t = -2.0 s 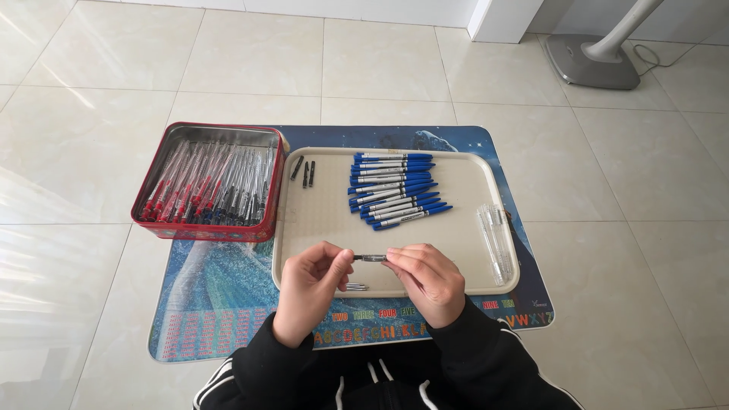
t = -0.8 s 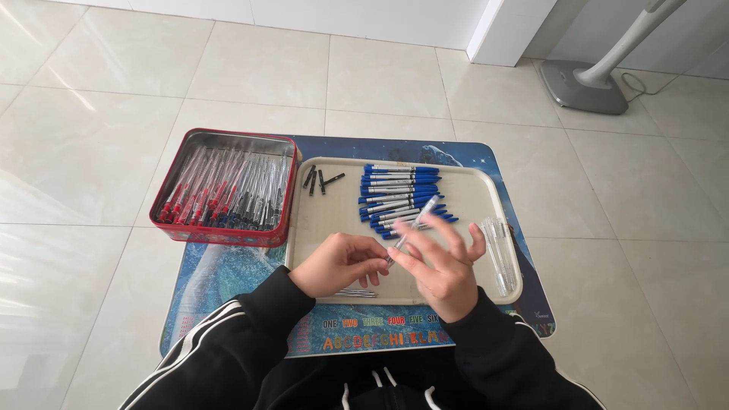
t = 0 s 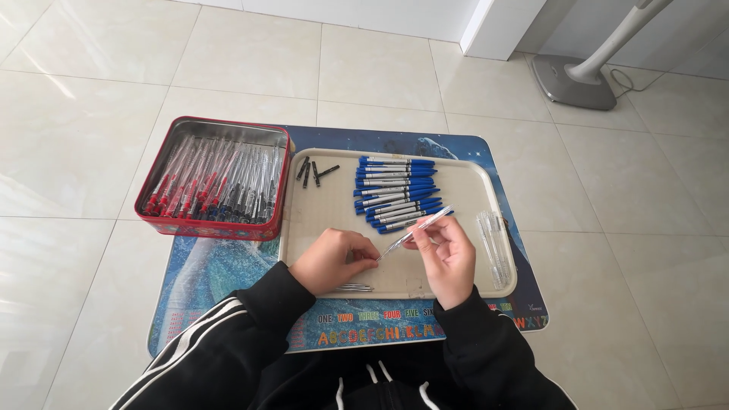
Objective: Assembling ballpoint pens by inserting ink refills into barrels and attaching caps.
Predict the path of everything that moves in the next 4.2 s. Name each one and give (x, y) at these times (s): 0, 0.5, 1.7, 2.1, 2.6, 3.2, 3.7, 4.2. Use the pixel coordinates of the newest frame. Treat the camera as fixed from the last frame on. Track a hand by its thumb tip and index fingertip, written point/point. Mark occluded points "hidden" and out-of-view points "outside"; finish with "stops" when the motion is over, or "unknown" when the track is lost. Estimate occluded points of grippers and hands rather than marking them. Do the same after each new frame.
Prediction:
clear pen barrel: (418, 229) (490, 246) hidden hidden hidden hidden hidden hidden
thin ink refill: (404, 238) (340, 265) hidden hidden hidden hidden hidden hidden
black pen cap: hidden hidden hidden hidden (389, 240) (382, 231) (389, 233) (342, 170)
clear pen barrel: hidden hidden hidden hidden (419, 241) (423, 237) (427, 234) (434, 232)
left hand: (375, 263)/(378, 261) (315, 269)/(315, 268) (256, 203)/(249, 207) (296, 192)/(303, 181) (375, 244)/(377, 231) (368, 228)/(367, 228) (377, 238)/(379, 233) (329, 184)/(331, 181)
right hand: (415, 231)/(417, 223) (485, 240)/(495, 228) (407, 245)/(402, 242) (417, 243)/(407, 237) (416, 241)/(402, 233) (420, 234)/(409, 227) (427, 229)/(416, 229) (437, 227)/(425, 226)

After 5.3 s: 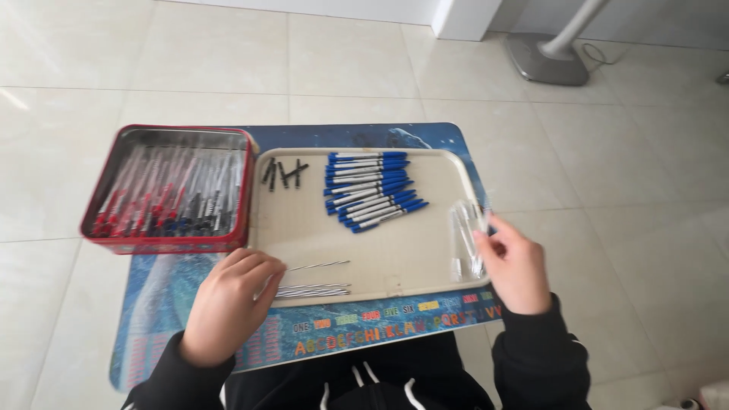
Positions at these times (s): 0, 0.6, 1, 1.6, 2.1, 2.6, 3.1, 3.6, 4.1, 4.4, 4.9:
thin ink refill: (312, 266) (321, 271) (318, 290) (319, 291) hidden hidden hidden hidden hidden hidden hidden
black pen cap: hidden hidden hidden hidden hidden hidden (375, 259) (377, 257) (345, 237) (285, 185) (289, 176)
clear pen barrel: hidden hidden hidden hidden hidden (219, 183) (407, 255) (411, 254) (421, 239) stops
left hand: (281, 274)/(280, 273) (332, 289)/(330, 266) (318, 290)/(317, 290) (307, 284)/(308, 292) (225, 204)/(205, 211) (211, 197)/(211, 196) (368, 272)/(364, 256) (364, 260)/(360, 254) (333, 242)/(331, 241) (284, 200)/(283, 199) (369, 270)/(374, 262)
right hand: (477, 236)/(484, 214) (454, 253)/(466, 236) (404, 267)/(403, 252) (351, 279)/(340, 279) (388, 254)/(381, 250) (399, 255)/(388, 250) (399, 257)/(392, 250) (399, 257)/(394, 249) (419, 240)/(423, 222) (418, 240)/(428, 210) (407, 252)/(438, 206)

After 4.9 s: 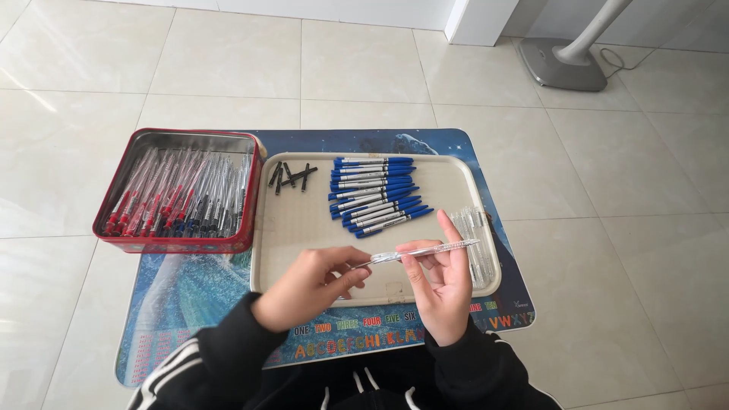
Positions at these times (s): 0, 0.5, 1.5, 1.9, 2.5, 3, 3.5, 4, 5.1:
clear pen barrel: (425, 249) (467, 241) hidden hidden hidden hidden hidden hidden hidden
thin ink refill: (399, 255) (316, 269) hidden hidden hidden hidden hidden hidden hidden
black pen cap: hidden hidden hidden hidden hidden (363, 260) (347, 252) (285, 179) (279, 193)
clear pen barrel: hidden hidden hidden hidden hidden (397, 254) (398, 251) (412, 244) (390, 241)
left hand: (368, 275)/(375, 267) (298, 277)/(295, 278) (217, 212)/(208, 217) (203, 218)/(208, 213) (320, 264)/(340, 263) (348, 270)/(346, 262) (330, 248)/(332, 253) (276, 192)/(280, 190) (349, 266)/(351, 252)
right hand: (407, 258)/(439, 212) (467, 256)/(470, 240) (415, 254)/(421, 235) (380, 257)/(380, 246) (373, 271)/(364, 242) (398, 254)/(387, 252) (400, 251)/(390, 247) (416, 245)/(406, 239) (384, 246)/(376, 246)

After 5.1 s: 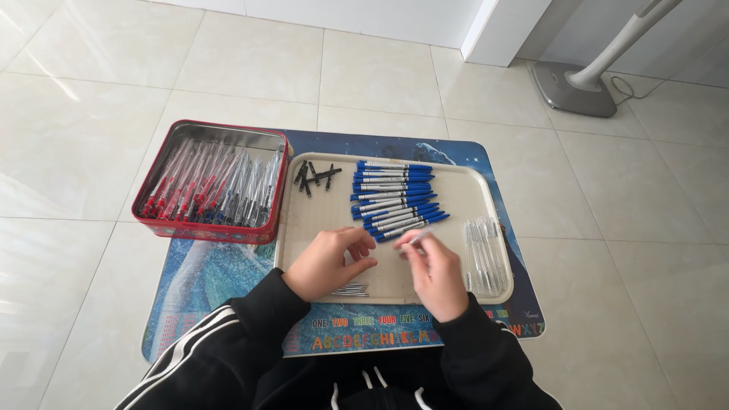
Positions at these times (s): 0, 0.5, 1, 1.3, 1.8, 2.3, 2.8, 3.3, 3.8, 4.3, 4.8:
clear pen barrel: (413, 240) (410, 235) (475, 222) (486, 255) (462, 251) hidden hidden hidden hidden hidden hidden
thin ink refill: hidden hidden (377, 241) (333, 268) (336, 284) hidden hidden hidden hidden hidden hidden
black pen cap: hidden hidden hidden hidden hidden hidden hidden (373, 266) (384, 258) (382, 261) (352, 236)
clear pen barrel: hidden hidden hidden hidden hidden hidden hidden (400, 262) (414, 260) (415, 261) (424, 249)
left hand: (372, 262)/(374, 249) (371, 272)/(375, 252) (356, 252)/(362, 248) (325, 269)/(325, 270) (328, 284)/(330, 285) (235, 195)/(226, 188) (243, 203)/(232, 208) (387, 272)/(378, 264) (367, 262)/(370, 251) (369, 265)/(369, 256) (335, 235)/(335, 233)
right hand: (407, 245)/(399, 245) (397, 245)/(391, 247) (464, 226)/(460, 213) (479, 265)/(489, 244) (459, 264)/(466, 250) (415, 256)/(413, 246) (404, 256)/(400, 248) (391, 265)/(374, 257) (409, 259)/(405, 256) (402, 265)/(399, 257) (418, 249)/(419, 242)

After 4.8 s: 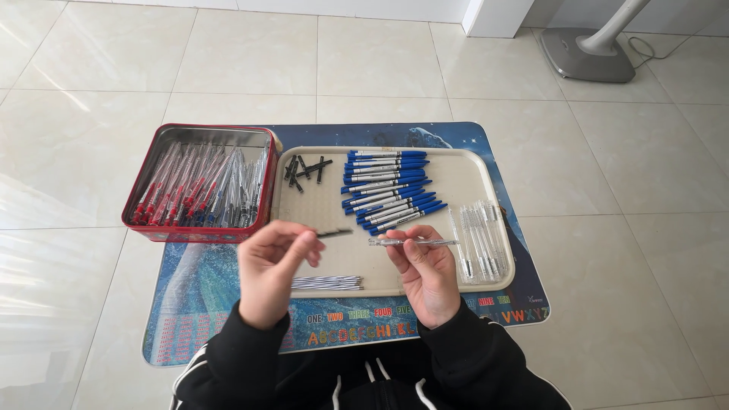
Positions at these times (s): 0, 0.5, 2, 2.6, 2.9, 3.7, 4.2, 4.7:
black pen cap: (334, 233) (312, 171) hidden hidden hidden hidden hidden hidden
clear pen barrel: (413, 241) (424, 242) (451, 252) (458, 243) hidden hidden hidden hidden
thin ink refill: hidden (419, 244) (324, 270) (318, 279) hidden hidden hidden hidden
clear pen barrel: hidden hidden hidden hidden hidden (301, 224) (385, 291) (393, 314)
left hand: (316, 234)/(317, 232) (306, 197)/(306, 195) (308, 270)/(312, 271) (312, 276)/(312, 277) (265, 223)/(266, 217) (294, 236)/(297, 233) (357, 270)/(358, 258) (384, 299)/(386, 294)
right hand: (408, 242)/(409, 234) (405, 248)/(404, 229) (447, 262)/(454, 238) (450, 249)/(454, 227) (444, 245)/(450, 225) (386, 263)/(380, 249) (380, 271)/(374, 262) (357, 291)/(359, 279)

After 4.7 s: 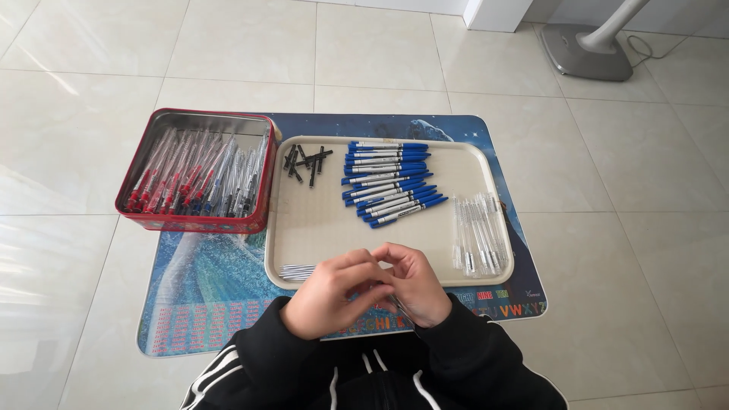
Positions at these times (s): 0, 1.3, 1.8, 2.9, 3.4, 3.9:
black pen cap: hidden (367, 248) (299, 184) hidden hidden hidden
clear pen barrel: (399, 305) (413, 245) (422, 232) (501, 216) (479, 238) (468, 236)
thin ink refill: hidden hidden (414, 232) (370, 236) (323, 256) (320, 259)
left hand: (390, 291)/(392, 285) (351, 250)/(351, 251) (302, 189)/(298, 187) (342, 248)/(352, 247) (291, 259)/(295, 258) (289, 266)/(306, 265)
right hand: (362, 282)/(363, 270) (401, 248)/(395, 242) (421, 234)/(415, 228) (475, 218)/(466, 219) (468, 248)/(486, 266) (463, 244)/(472, 256)

